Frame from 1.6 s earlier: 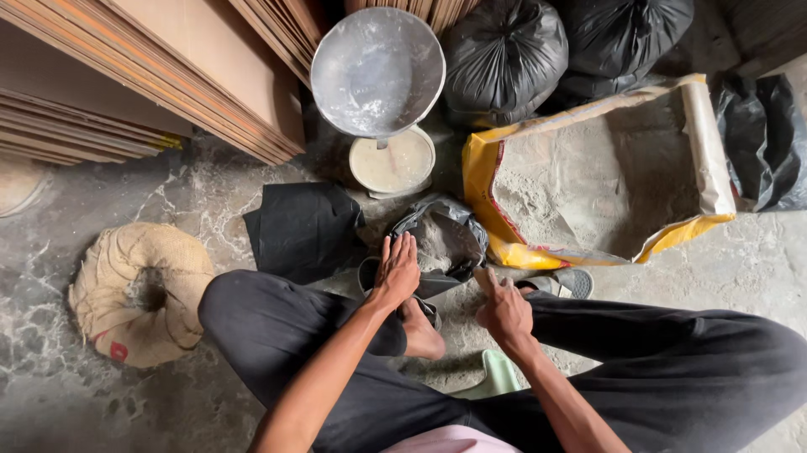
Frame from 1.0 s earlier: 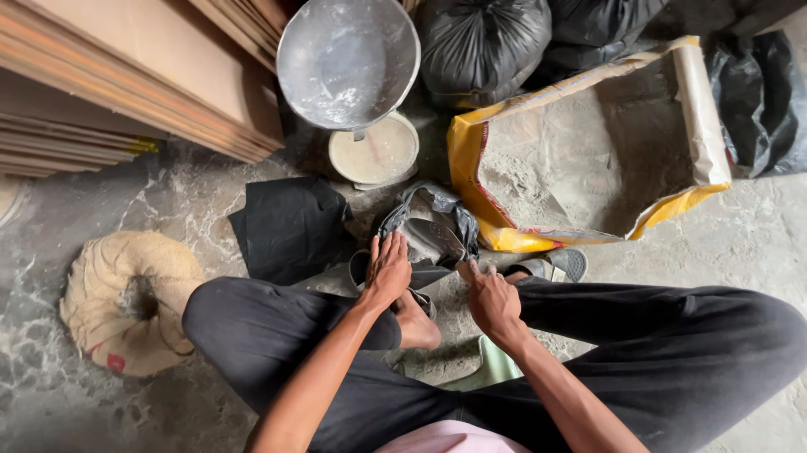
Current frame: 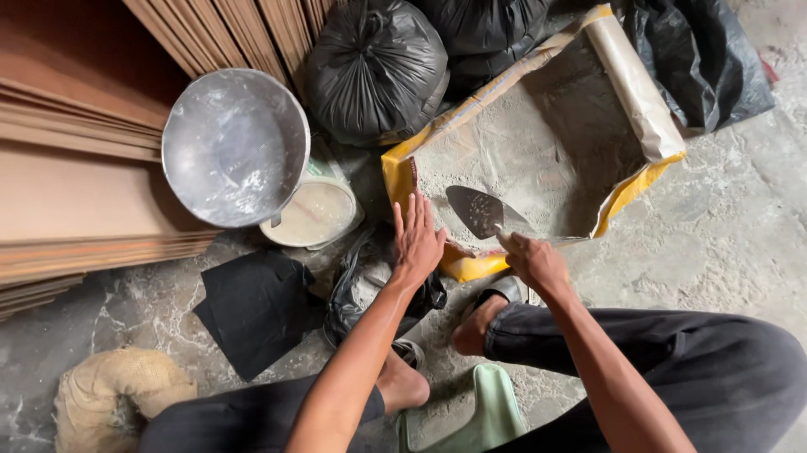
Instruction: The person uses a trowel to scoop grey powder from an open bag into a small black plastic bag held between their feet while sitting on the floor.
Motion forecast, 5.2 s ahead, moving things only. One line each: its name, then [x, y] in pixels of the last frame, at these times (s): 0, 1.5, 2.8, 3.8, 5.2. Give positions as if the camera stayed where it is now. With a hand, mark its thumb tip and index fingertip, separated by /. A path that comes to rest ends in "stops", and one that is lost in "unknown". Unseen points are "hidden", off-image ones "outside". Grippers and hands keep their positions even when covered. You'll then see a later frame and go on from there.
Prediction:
metal trowel with wooden handle: [488, 221] [445, 300] [467, 217] [440, 241] [440, 241]
small black plastic bag of powder: [376, 287] [378, 289] [378, 287] [369, 297] [349, 294]
left hand: [445, 229]/[428, 202] [378, 306]/[371, 278] [408, 305]/[404, 275] [356, 286]/[351, 289] [368, 324]/[340, 304]
right hand: [509, 260]/[509, 249] [488, 338]/[484, 307] [476, 268]/[489, 258] [375, 299]/[380, 296] [358, 304]/[362, 292]

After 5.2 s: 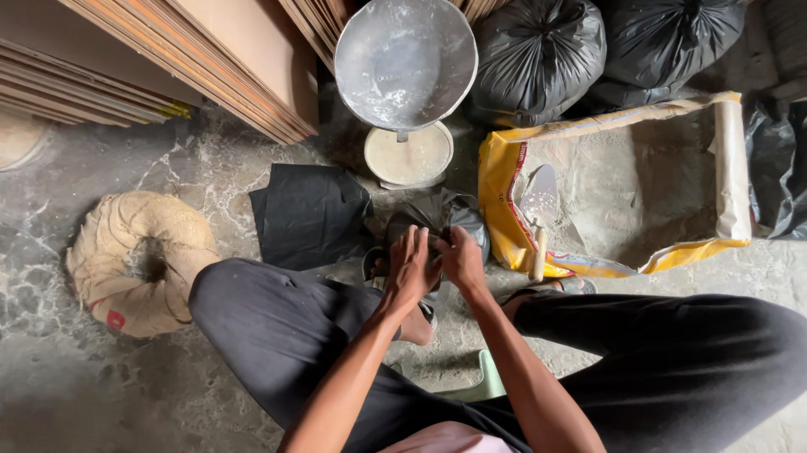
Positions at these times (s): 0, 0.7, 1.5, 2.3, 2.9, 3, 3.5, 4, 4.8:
small black plastic bag of powder: [435, 229] [435, 229] [434, 231] [413, 229] [365, 36] [365, 22] [377, 32] [389, 37] [401, 62]
left hand: [439, 262]/[426, 233] [444, 246]/[438, 241] [443, 280]/[414, 227] [454, 234]/[422, 209] outside outside outside [452, 53]/[412, 0] [439, 271]/[412, 234]
right hand: [436, 242]/[441, 235] [461, 252]/[459, 224] [437, 238]/[435, 229] [435, 204]/[440, 232] outside outside outside outside/[448, 9] [452, 264]/[464, 237]

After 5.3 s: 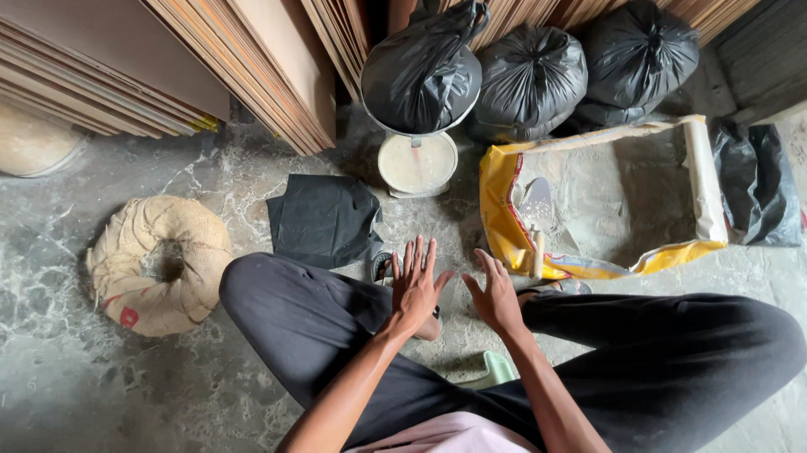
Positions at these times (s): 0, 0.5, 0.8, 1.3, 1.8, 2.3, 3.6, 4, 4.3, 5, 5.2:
small black plastic bag of powder: [420, 78] [420, 78] [420, 78] [420, 78] [420, 78] [420, 78] [404, 51] [417, 50] [441, 160] [449, 226] [449, 227]
left hand: [454, 272]/[432, 240] [452, 274]/[431, 242] [453, 269]/[432, 236] [452, 268]/[432, 236] [454, 267]/[433, 237] [454, 255]/[432, 221] [439, 52]/[384, 11] [462, 78]/[396, 4] [470, 173]/[419, 116] [457, 248]/[437, 222] [459, 252]/[438, 222]
right hand: [464, 278]/[476, 250] [464, 282]/[477, 252] [461, 277]/[472, 249] [463, 268]/[475, 245] [464, 271]/[474, 248] [462, 257]/[473, 236] [419, 2]/[412, 3] outside/[453, 12] [454, 113]/[464, 130] [455, 235]/[458, 245] [461, 235]/[460, 245]

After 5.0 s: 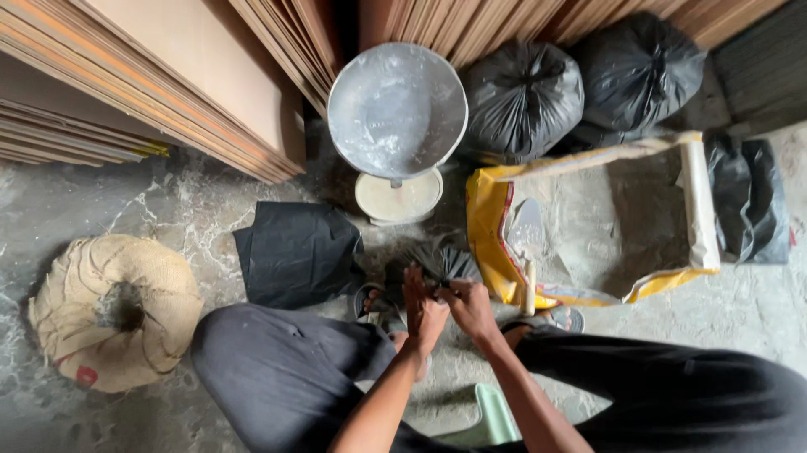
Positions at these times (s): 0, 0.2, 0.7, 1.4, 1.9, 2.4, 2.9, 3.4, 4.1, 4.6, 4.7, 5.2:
small black plastic bag of powder: [435, 268] [435, 268] [438, 283] [438, 286] [437, 283] [429, 280] [442, 282] [433, 281] [440, 284] stops
left hand: [445, 293]/[423, 269] [447, 297]/[424, 266] [446, 301]/[437, 298] [380, 289]/[372, 289] [434, 277]/[406, 254] [379, 253]/[376, 255] [397, 248]/[390, 247] [385, 284]/[383, 289] [427, 293]/[434, 290] [409, 310]/[404, 263] [409, 304]/[409, 265] [432, 264]/[440, 252]
right hand: [444, 290]/[447, 302] [450, 287]/[449, 299] [466, 298]/[468, 307] [507, 289]/[502, 293] [459, 285]/[460, 280] [477, 282]/[473, 285] [485, 286]/[499, 281] [481, 291]/[480, 289] [454, 304]/[447, 294] [486, 306]/[483, 280] [486, 305]/[483, 280] [485, 309]/[476, 303]

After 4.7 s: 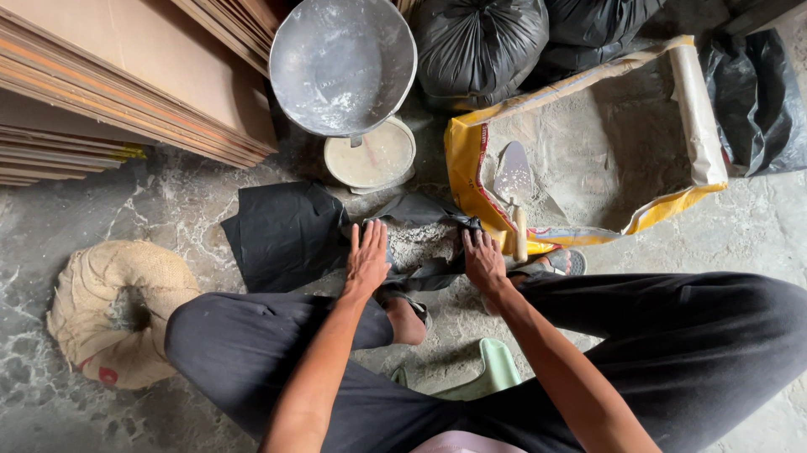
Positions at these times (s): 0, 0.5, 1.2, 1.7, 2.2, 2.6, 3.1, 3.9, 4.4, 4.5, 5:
metal trowel with wooden handle: [516, 194] [516, 194] [548, 176] [560, 195] [552, 187] [568, 194] [568, 209] [457, 247] [460, 251] [471, 257] [580, 205]
left hand: [390, 266]/[384, 226] [410, 223]/[417, 209] [512, 186]/[509, 162] [501, 197]/[493, 162] [501, 197]/[494, 165] [499, 212]/[496, 184] [448, 283]/[434, 288] [417, 275]/[394, 247] [414, 269]/[398, 245] [413, 263]/[402, 240] [477, 198]/[473, 172]
right hand: [471, 257]/[466, 232] [466, 259]/[457, 255] [551, 220]/[566, 206] [590, 230]/[594, 218] [575, 226]/[579, 216] [590, 237]/[598, 228] [608, 260]/[615, 236] [484, 279]/[485, 255] [488, 301]/[490, 270] [500, 310]/[504, 282] [607, 252]/[612, 240]

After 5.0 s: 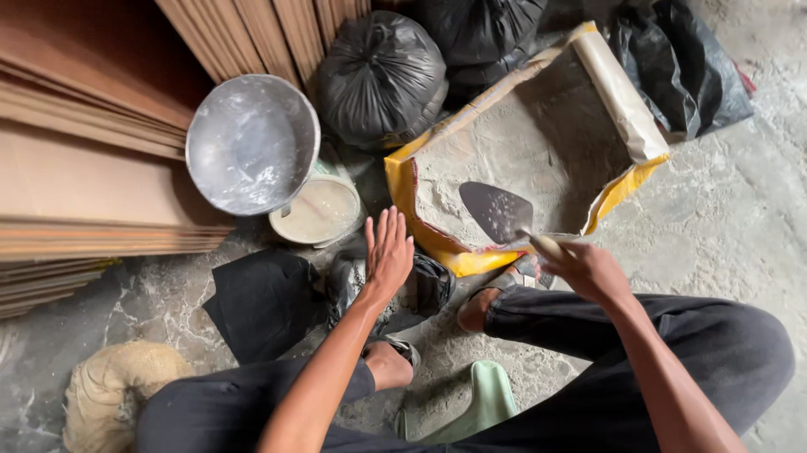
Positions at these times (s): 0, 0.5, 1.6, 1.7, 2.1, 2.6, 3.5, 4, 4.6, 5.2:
metal trowel with wooden handle: [511, 224] [501, 204] [497, 205] [505, 205] [518, 219] [421, 285] [407, 289] [407, 294] [489, 209] [466, 211]
left hand: [411, 240]/[401, 217] [439, 218]/[421, 190] [454, 233]/[440, 203] [453, 250]/[439, 222] [382, 278]/[381, 267] [362, 289]/[358, 257] [360, 309]/[349, 283] [364, 308]/[352, 282] [438, 239]/[430, 214] [452, 262]/[447, 237]
right hand: [546, 266]/[552, 251] [536, 231]/[537, 215] [522, 241]/[526, 226] [536, 239]/[541, 223] [571, 257]/[572, 244] [462, 312]/[465, 289] [444, 322]/[425, 295] [450, 343]/[432, 308] [488, 246]/[500, 240] [473, 252]/[488, 243]

